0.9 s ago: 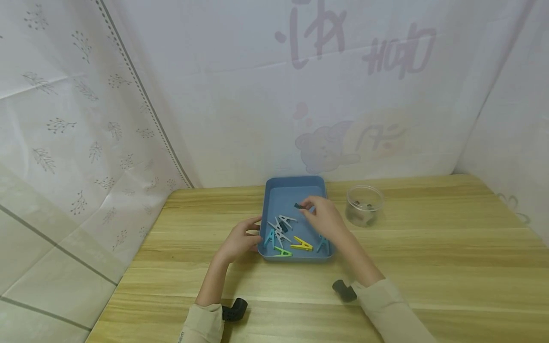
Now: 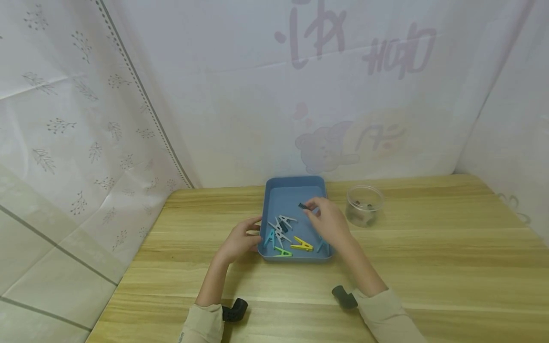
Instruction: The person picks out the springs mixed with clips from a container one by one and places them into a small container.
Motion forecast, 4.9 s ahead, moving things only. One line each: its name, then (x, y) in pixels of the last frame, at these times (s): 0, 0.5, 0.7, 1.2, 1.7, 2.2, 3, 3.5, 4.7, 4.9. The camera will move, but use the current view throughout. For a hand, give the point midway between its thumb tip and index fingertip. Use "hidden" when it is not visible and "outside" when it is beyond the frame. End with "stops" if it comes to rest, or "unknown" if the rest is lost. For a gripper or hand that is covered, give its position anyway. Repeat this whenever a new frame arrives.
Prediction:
small dark binder clip: (303, 206) (304, 205) (305, 204) (309, 202) (317, 199) (327, 196) (340, 192) (347, 190) (359, 190) (360, 190)
right hand: (315, 210) (316, 210) (317, 209) (322, 206) (330, 202) (341, 198) (353, 196) (360, 194) (372, 193) (372, 193)

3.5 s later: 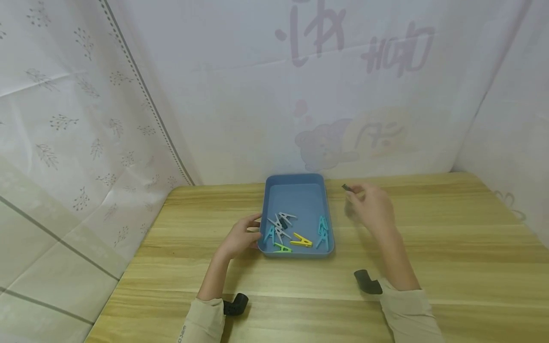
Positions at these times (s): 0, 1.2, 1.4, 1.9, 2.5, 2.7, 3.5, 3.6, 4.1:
small dark binder clip: (347, 188) (358, 187) (359, 187) (364, 187) (365, 190) stops
right hand: (359, 191) (371, 190) (371, 191) (378, 191) (379, 194) stops

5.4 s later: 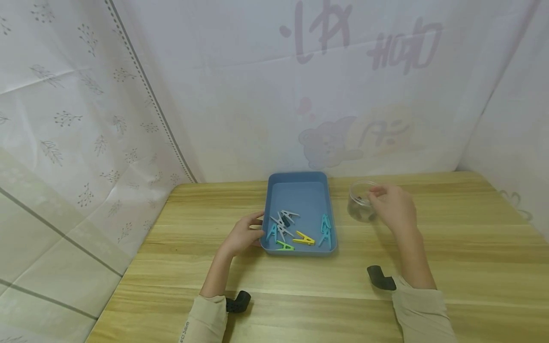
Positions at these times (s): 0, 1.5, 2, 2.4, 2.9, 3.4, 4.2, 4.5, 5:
right hand: (380, 193) (358, 191) (342, 198) (329, 202) (312, 211) (302, 216) (296, 221) stops

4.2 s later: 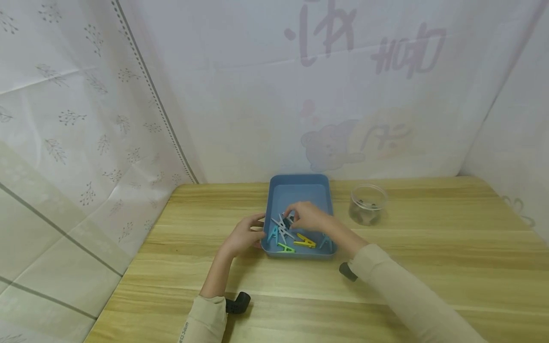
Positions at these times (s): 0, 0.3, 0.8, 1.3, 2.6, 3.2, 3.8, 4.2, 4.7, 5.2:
small dark binder clip: (287, 223) (287, 223) (287, 222) (289, 222) (289, 216) (291, 215) (294, 213) (299, 213) (304, 212) (305, 213)
right hand: (297, 224) (296, 224) (296, 226) (297, 226) (297, 219) (300, 217) (303, 215) (308, 215) (313, 214) (315, 215)

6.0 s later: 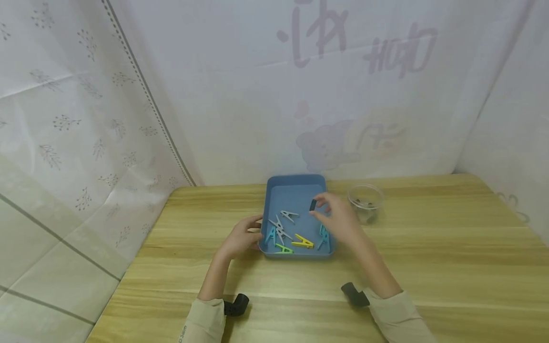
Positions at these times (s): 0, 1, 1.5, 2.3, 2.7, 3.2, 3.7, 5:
small dark binder clip: (313, 205) (331, 197) (340, 194) (353, 192) (359, 192) (368, 191) (372, 195) hidden
right hand: (323, 206) (341, 198) (350, 195) (364, 191) (369, 191) (377, 192) (380, 195) unknown

